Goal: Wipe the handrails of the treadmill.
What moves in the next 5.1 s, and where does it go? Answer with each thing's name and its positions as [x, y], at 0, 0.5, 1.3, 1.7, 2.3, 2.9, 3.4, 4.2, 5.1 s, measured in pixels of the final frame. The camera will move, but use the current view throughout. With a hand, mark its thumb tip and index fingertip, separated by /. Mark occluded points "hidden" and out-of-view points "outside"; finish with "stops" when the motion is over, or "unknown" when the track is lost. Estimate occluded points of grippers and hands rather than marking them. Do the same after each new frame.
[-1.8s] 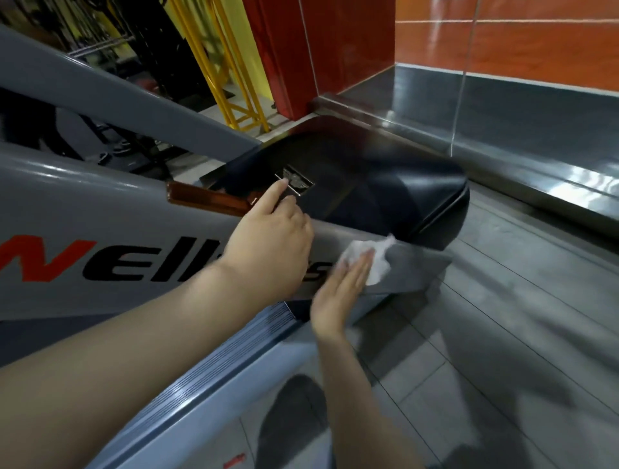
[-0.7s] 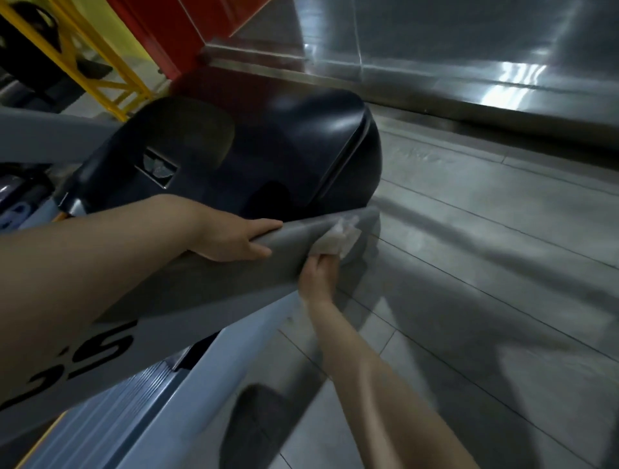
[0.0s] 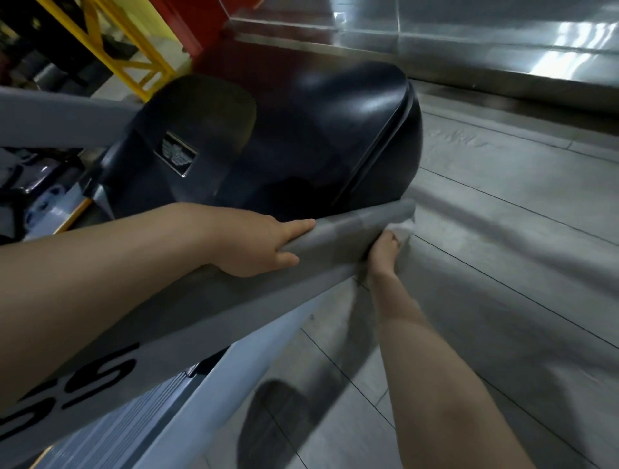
white cleaning wipe: [400, 230] [344, 277] [129, 397] outside hidden hidden hidden hidden hidden
left hand: [301, 254]/[317, 212] [302, 253]/[316, 215] outside unknown
right hand: [391, 225]/[386, 223] [338, 261]/[342, 266] [148, 385]/[124, 402] outside unknown

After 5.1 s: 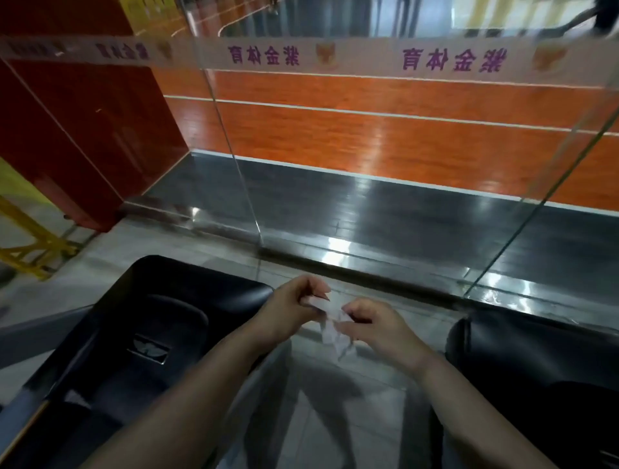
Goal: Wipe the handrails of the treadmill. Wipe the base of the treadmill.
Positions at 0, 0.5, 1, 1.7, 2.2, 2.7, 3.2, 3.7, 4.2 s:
white cleaning wipe: [334, 323] [297, 261] [254, 209] [185, 266] [177, 344] [212, 433] [222, 388] [233, 364] [251, 348]
left hand: [322, 315]/[326, 295] [240, 269]/[245, 258] [210, 269]/[202, 266] [185, 331]/[179, 341] [187, 420]/[170, 440] [191, 426]/[193, 431] [192, 423]/[198, 434] [212, 409]/[220, 417] [221, 393]/[232, 402]
right hand: [333, 323]/[337, 317] [296, 254]/[298, 258] [255, 205]/[258, 208] [181, 266]/[181, 268] [175, 342]/[173, 351] [226, 413]/[214, 432] [238, 373]/[226, 389] [252, 350]/[239, 365] [268, 337]/[252, 350]

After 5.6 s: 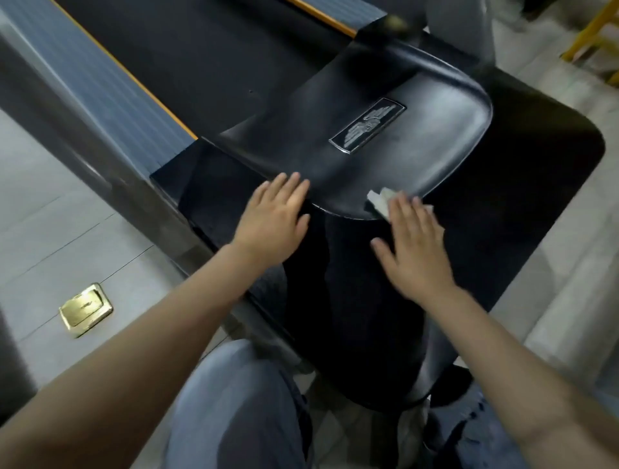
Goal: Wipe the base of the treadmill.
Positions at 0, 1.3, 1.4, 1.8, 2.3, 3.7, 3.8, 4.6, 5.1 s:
white cleaning wipe: [392, 205] [449, 243] [482, 285] [499, 254] [481, 213] [291, 175] [299, 142] [224, 139] [246, 136]
left hand: [304, 214]/[300, 180] [346, 221]/[358, 202] [347, 221]/[359, 202] [347, 221]/[359, 203] [347, 221]/[359, 203] [265, 198]/[241, 180] [265, 198]/[242, 179] [271, 196]/[244, 177] [262, 184]/[245, 186]
right hand: [373, 242]/[398, 200] [416, 259]/[460, 242] [446, 296]/[490, 292] [464, 261]/[507, 258] [441, 223]/[485, 205] [287, 202]/[287, 163] [288, 163]/[298, 139] [216, 160]/[223, 142] [244, 153]/[245, 134]

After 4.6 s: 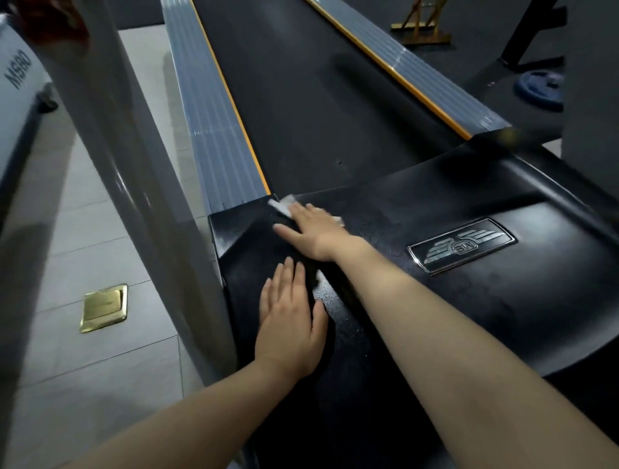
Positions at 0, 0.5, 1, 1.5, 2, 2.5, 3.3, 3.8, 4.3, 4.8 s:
white cleaning wipe: [294, 208] [318, 212] [347, 212] [381, 199] [389, 262] [416, 302] [563, 296] [523, 237] [459, 190] [429, 163]
left hand: [318, 299]/[297, 260] [314, 278]/[295, 268] [340, 268]/[347, 245] [337, 266]/[347, 245] [338, 266]/[347, 247] [334, 265]/[345, 247] [448, 279]/[422, 238] [418, 235]/[416, 215] [409, 227]/[393, 200] [402, 224]/[396, 198]
right hand: [277, 228]/[293, 208] [309, 229]/[318, 208] [340, 232]/[347, 211] [371, 216]/[383, 195] [378, 300]/[379, 258] [418, 344]/[404, 292] [538, 325]/[543, 278] [504, 257]/[509, 227] [460, 205]/[455, 187] [417, 181]/[414, 163]

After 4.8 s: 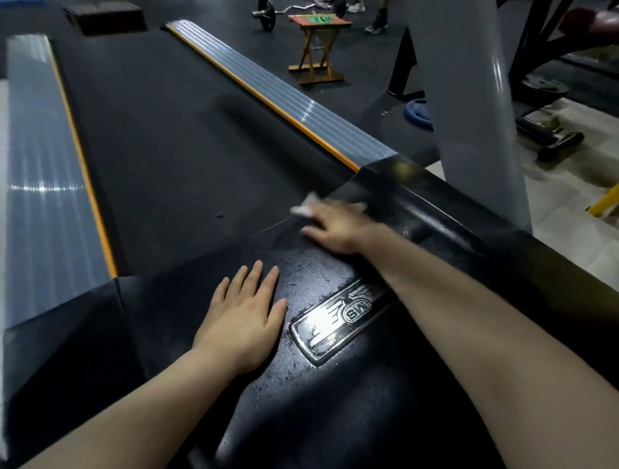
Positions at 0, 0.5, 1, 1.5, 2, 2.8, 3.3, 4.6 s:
white cleaning wipe: [314, 207] [341, 185] [405, 215] outside outside outside outside hidden
left hand: [282, 293]/[274, 258] [281, 291]/[273, 257] [280, 294]/[274, 263] [295, 323]/[288, 317] outside outside outside outside
right hand: [302, 231]/[301, 207] [327, 203]/[327, 187] [382, 239]/[393, 218] outside outside outside outside outside

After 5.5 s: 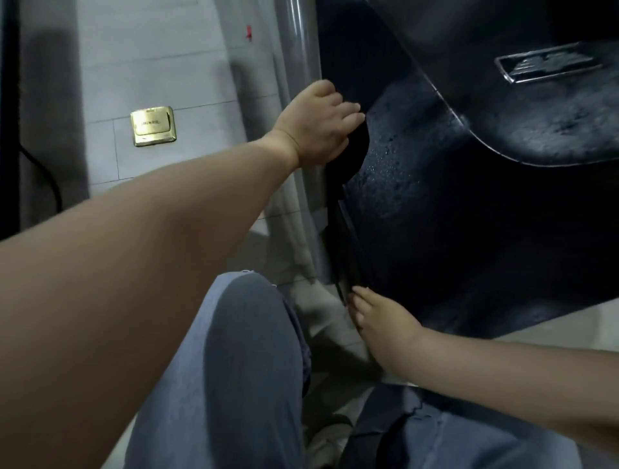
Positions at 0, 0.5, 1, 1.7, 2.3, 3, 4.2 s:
white cleaning wipe: hidden [364, 340] [362, 338] [415, 358] [465, 376] [408, 362] [583, 320]
left hand: [338, 141]/[343, 125] [354, 224]/[373, 178] [357, 219]/[374, 176] [468, 274]/[505, 245] [539, 328]/[564, 306] [533, 325]/[548, 305] [597, 300]/[609, 281]
right hand: [373, 344]/[348, 311] [383, 359]/[358, 330] [386, 364]/[360, 332] [414, 366]/[403, 354] [493, 395]/[479, 375] [467, 364]/[422, 331] [560, 317]/[573, 314]

